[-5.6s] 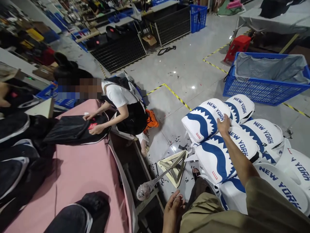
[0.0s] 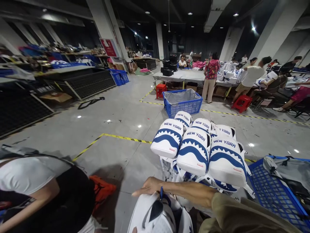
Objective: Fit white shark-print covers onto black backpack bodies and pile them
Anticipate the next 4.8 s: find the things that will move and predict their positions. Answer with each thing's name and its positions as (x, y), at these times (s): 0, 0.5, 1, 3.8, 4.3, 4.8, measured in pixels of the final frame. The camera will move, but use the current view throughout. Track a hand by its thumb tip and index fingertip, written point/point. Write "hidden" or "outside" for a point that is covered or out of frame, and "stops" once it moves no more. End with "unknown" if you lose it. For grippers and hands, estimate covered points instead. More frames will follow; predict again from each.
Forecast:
white shark-print backpack with black lining: (157, 216) (170, 220) outside outside outside outside
right hand: (134, 200)/(151, 189) (160, 174)/(166, 182) (158, 194)/(173, 195) outside/(174, 218) (130, 199)/(147, 182) (133, 195)/(149, 183)

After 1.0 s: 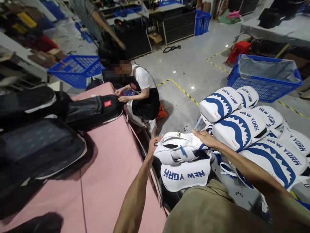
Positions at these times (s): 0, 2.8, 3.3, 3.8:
white shark-print backpack with black lining: (183, 162) (185, 177) (184, 162) (183, 154)
right hand: (193, 128)/(200, 137) (191, 138)/(200, 144) (179, 116)/(189, 118) (177, 120)/(187, 122)

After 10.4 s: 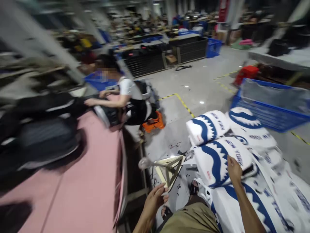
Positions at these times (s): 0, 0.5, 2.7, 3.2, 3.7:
left hand: (165, 186)/(164, 184) outside outside outside (108, 231)/(116, 203)
right hand: (227, 159)/(226, 157) (162, 202)/(165, 196) (125, 214)/(135, 216) (106, 221)/(88, 208) outside/(143, 215)

